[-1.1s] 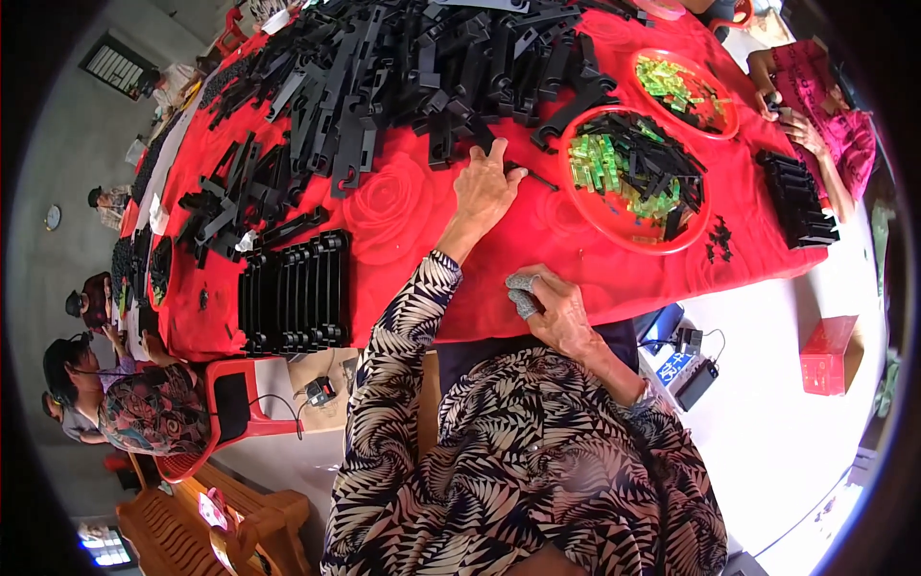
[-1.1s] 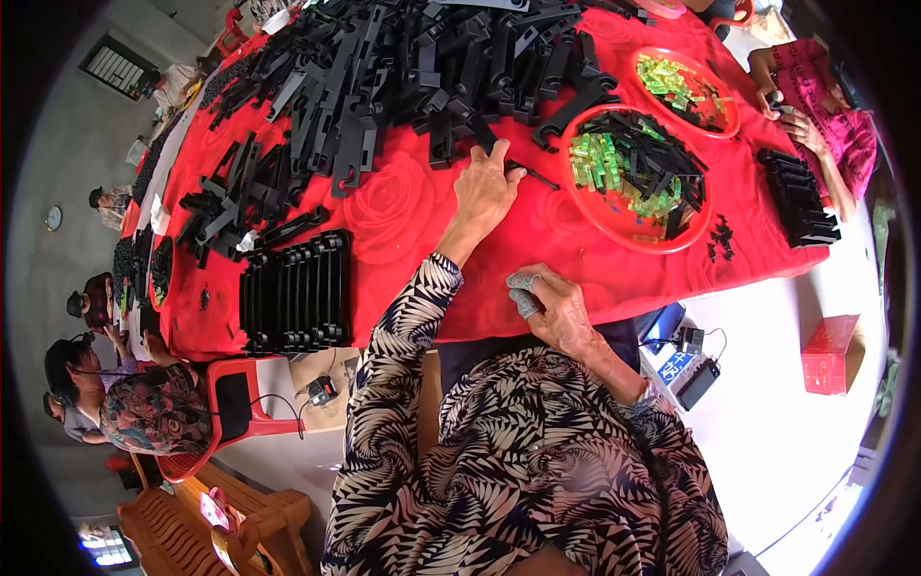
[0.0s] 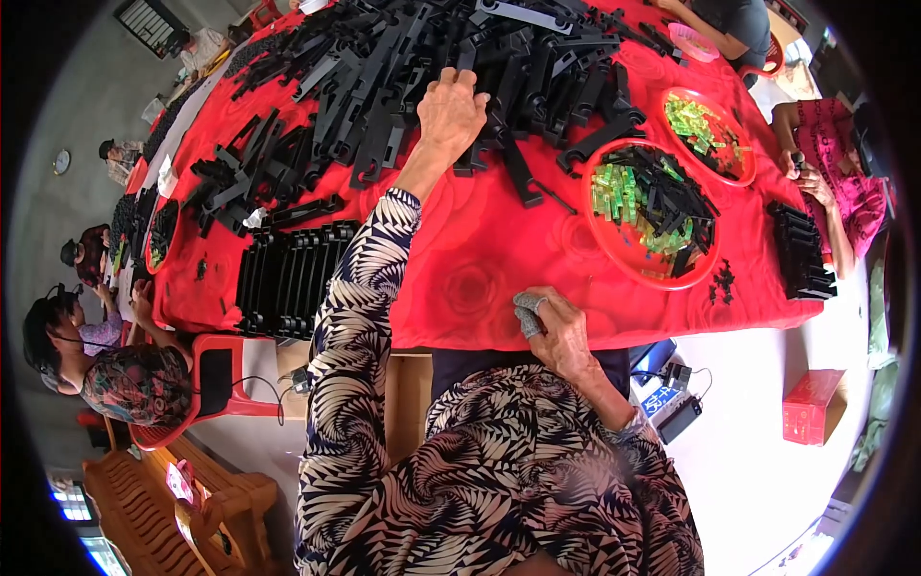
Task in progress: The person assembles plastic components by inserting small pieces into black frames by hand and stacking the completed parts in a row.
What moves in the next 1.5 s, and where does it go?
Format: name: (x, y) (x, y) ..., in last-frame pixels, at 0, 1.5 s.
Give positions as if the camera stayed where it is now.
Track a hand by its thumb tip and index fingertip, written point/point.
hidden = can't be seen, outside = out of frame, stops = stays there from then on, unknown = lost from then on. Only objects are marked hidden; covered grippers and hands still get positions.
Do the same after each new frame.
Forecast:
left hand: (482, 100)/(471, 83) (476, 358)/(468, 341)

